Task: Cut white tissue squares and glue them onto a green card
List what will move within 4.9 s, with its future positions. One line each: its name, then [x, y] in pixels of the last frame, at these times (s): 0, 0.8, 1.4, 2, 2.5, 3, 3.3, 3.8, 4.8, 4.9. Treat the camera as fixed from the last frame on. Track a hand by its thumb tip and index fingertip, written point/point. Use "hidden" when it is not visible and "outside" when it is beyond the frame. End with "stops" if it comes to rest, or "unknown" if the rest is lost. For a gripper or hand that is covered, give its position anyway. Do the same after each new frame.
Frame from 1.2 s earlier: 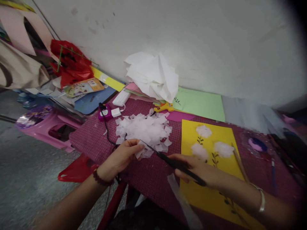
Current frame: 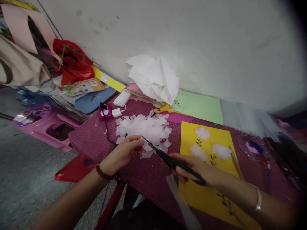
black scissors: [172, 162] [201, 170] [226, 193] [221, 185] [202, 183] [180, 169] [177, 163] [181, 162] [177, 159] [177, 161]
long white tissue strip: [182, 201] [182, 201] [193, 217] [193, 217] [157, 145] [150, 140] [149, 145] [141, 149] [141, 145] [140, 142]
left hand: [146, 144]/[141, 146] [143, 144]/[144, 138] [186, 203]/[189, 204] [192, 209]/[190, 210] [157, 149]/[147, 150] [154, 148]/[147, 131] [154, 148]/[148, 128] [146, 143]/[142, 142] [143, 146]/[138, 145] [141, 144]/[137, 144]
right hand: [173, 172]/[166, 168] [210, 181]/[203, 189] [243, 208]/[229, 212] [233, 198]/[224, 207] [212, 205]/[189, 172] [182, 185]/[169, 166] [178, 173]/[167, 162] [183, 174]/[169, 158] [178, 172]/[169, 165] [178, 174]/[169, 165]

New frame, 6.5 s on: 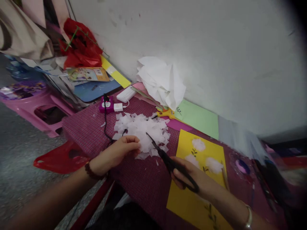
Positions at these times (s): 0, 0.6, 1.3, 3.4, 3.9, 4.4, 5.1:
black scissors: [170, 164] [169, 168] [175, 163] hidden [264, 229] stops
yellow hot glue gun: [166, 114] [166, 114] [166, 114] [166, 114] [166, 114] [168, 113] [174, 97]
left hand: [143, 146]/[140, 146] [144, 146]/[142, 146] [136, 132]/[136, 134] [146, 167]/[138, 173] unknown
right hand: [172, 172]/[163, 167] [174, 182]/[166, 179] [186, 168]/[167, 173] unknown

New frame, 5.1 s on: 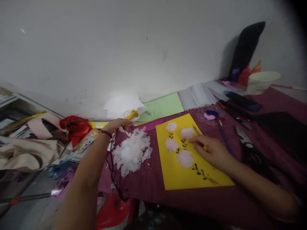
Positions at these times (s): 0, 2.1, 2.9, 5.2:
yellow hot glue gun: [131, 116] outside [26, 181] hidden
left hand: [131, 120]/[127, 125] [4, 220]/[11, 215] [28, 205]/[38, 201] unknown
right hand: [195, 144]/[190, 145] [111, 187]/[110, 187] [114, 179]/[114, 180] [207, 99]/[210, 95]

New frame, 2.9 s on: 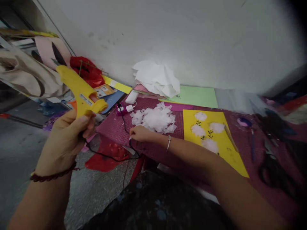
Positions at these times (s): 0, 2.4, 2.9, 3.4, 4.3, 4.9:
yellow hot glue gun: [82, 93] hidden [183, 109] [181, 112] [182, 111] [189, 126]
translucent glue stick: hidden hidden hidden [233, 116] [203, 128] [213, 140]
right hand: [132, 136]/[131, 137] [246, 107]/[250, 104] [255, 105]/[264, 102] [247, 131]/[236, 132] [221, 137]/[210, 133] [214, 140]/[212, 146]

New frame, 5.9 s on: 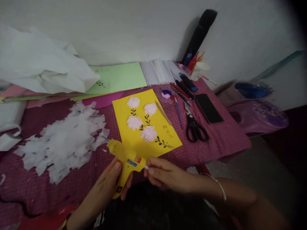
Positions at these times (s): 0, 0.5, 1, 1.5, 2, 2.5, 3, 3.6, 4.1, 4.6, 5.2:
yellow hot glue gun: [126, 160] [127, 163] [110, 146] [83, 154] [65, 187] [78, 185] [91, 180] [80, 179] outside outside outside
translucent glue stick: [150, 169] [153, 172] [151, 154] [138, 160] [123, 168] [129, 180] [131, 175] [127, 177] [70, 195] [35, 191] [44, 184]
left hand: [124, 163]/[130, 177] [137, 177]/[135, 191] [118, 154]/[124, 160] [74, 160]/[98, 165] [79, 200]/[80, 183] [90, 202]/[88, 184] [103, 196]/[103, 182] [85, 202]/[94, 189] outside outside outside
right hand: [147, 169]/[147, 176] [151, 177]/[149, 180] [167, 165]/[161, 166] unknown

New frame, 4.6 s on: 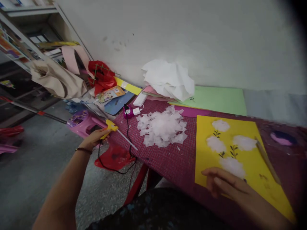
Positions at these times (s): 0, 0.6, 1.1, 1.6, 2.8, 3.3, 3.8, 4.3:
translucent glue stick: [127, 140] [130, 139] [130, 138] [133, 138] stops
yellow card with tissue flowers: [233, 157] [233, 157] [233, 157] [233, 157] [224, 142] [237, 135] [250, 128] [241, 137]
slim tweezers: [267, 160] [267, 160] [267, 160] [267, 160] [300, 152] hidden hidden hidden
left hand: [111, 131]/[111, 132] [108, 134]/[109, 135] [109, 131]/[110, 131] [164, 142]/[164, 138] [207, 145]/[205, 138] [220, 140]/[220, 130] [219, 139]/[219, 132] [209, 131]/[210, 132]
right hand: [212, 175]/[203, 175] [210, 175]/[203, 176] [211, 175]/[203, 176] [253, 200]/[237, 190] [292, 168]/[283, 156] outside/[305, 145] outside/[299, 147] [288, 154]/[283, 149]

